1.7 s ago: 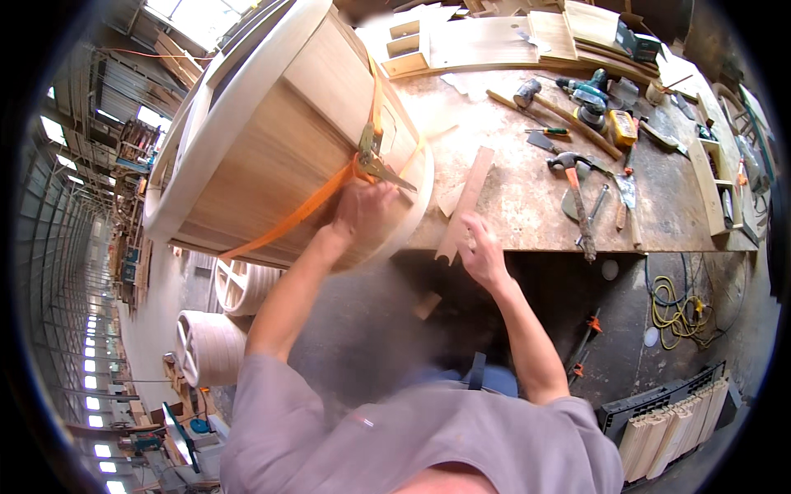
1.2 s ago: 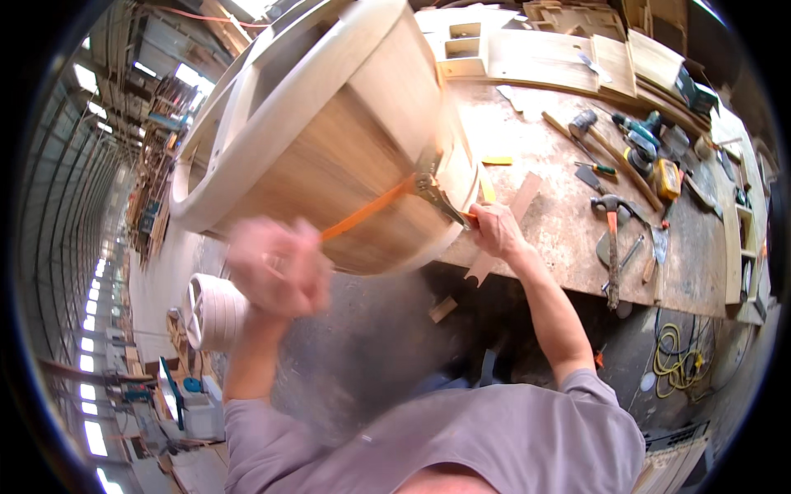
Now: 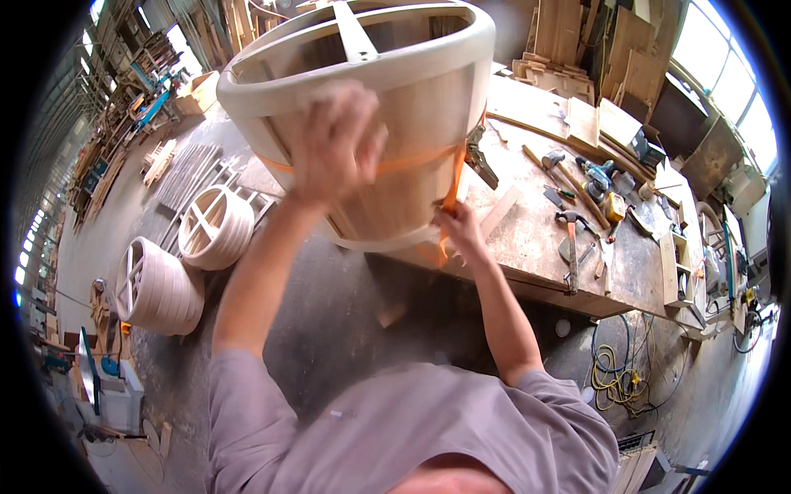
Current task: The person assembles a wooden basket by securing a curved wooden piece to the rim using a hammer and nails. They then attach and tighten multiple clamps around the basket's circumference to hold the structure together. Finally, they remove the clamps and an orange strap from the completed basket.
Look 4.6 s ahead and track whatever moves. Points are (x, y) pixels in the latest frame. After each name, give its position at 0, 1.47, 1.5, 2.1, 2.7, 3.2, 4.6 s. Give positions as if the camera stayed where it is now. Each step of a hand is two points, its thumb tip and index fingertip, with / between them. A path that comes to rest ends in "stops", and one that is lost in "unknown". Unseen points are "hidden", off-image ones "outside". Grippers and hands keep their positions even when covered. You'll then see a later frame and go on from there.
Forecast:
large wooden basket with cross-braced rim: (368, 123) (368, 123) (368, 123) (368, 123) (368, 123) (368, 123) (358, 106)
orange ratchet strap: (455, 154) (460, 162) (460, 163) (432, 169) (428, 158) (412, 176) (431, 182)
left hand: (389, 132)/(382, 100) (471, 204)/(463, 171) (470, 202)/(468, 175) (350, 203)/(353, 201) (340, 170)/(332, 189) (313, 208)/(304, 228) (277, 122)/(268, 83)
right hand: (441, 217)/(442, 209) (486, 158)/(474, 169) (486, 158)/(474, 169) (493, 164)/(479, 171) (494, 161)/(479, 169) (494, 163)/(506, 165) (411, 249)/(405, 254)

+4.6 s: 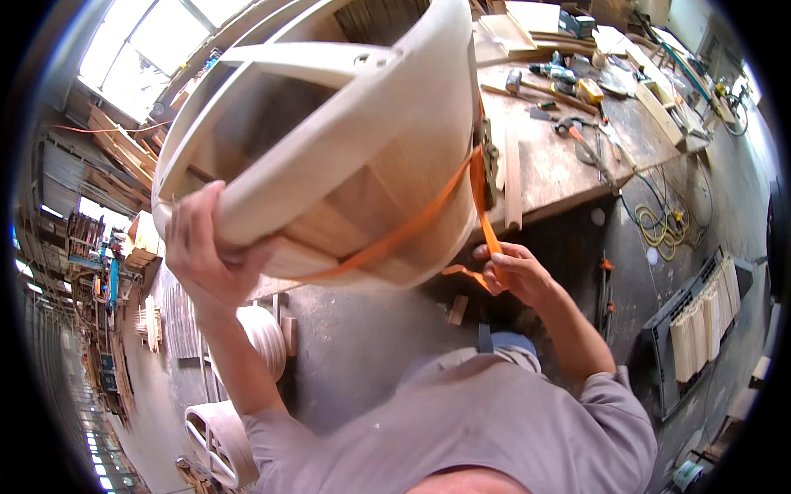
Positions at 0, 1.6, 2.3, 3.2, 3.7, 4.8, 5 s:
large wooden basket with cross-braced rim: (328, 146) (344, 125) stops
orange ratchet strap: (463, 175) (425, 257) (403, 269) (388, 303) (429, 299) (307, 166) (253, 52)
left hand: (282, 227)/(227, 185) (406, 287)/(411, 289) (378, 303)/(391, 292) (366, 317)/(357, 292) (351, 306)/(351, 300) (150, 246)/(156, 236) (131, 166)/(133, 166)
right hand: (493, 252)/(486, 260) (451, 373)/(448, 358) (397, 271)/(386, 275) (423, 260)/(412, 274) (476, 234)/(475, 261) outside outside

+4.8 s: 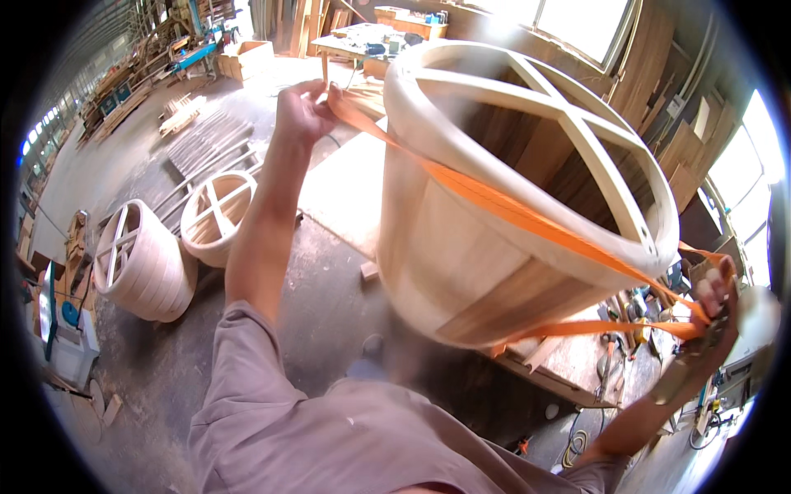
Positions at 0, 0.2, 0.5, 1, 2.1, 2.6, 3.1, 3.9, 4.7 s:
large wooden basket with cross-braced rim: (517, 198) (517, 198) (517, 198) (517, 198) (519, 208) (526, 213) (510, 212) (497, 224) (497, 224)
orange ratchet strap: (556, 235) (580, 115) (649, 108) (649, 321) (381, 408) (357, 384) (360, 371) (301, 326) (319, 231)
left hand: (319, 82)/(328, 83) (378, 18)/(377, 19) outside (628, 121)/(628, 100) (429, 132)/(435, 81) (417, 127)/(440, 81) (406, 120)/(438, 76) (301, 277)/(349, 272) (353, 196)/(365, 179)
right hand: (730, 282)/(724, 257) (743, 207)/(737, 196) (742, 218)/(738, 210) (587, 382)/(585, 374) (411, 416)/(408, 412) (379, 401)/(377, 398) (369, 385)/(383, 386) (322, 283)/(332, 281) (357, 346)/(366, 342)

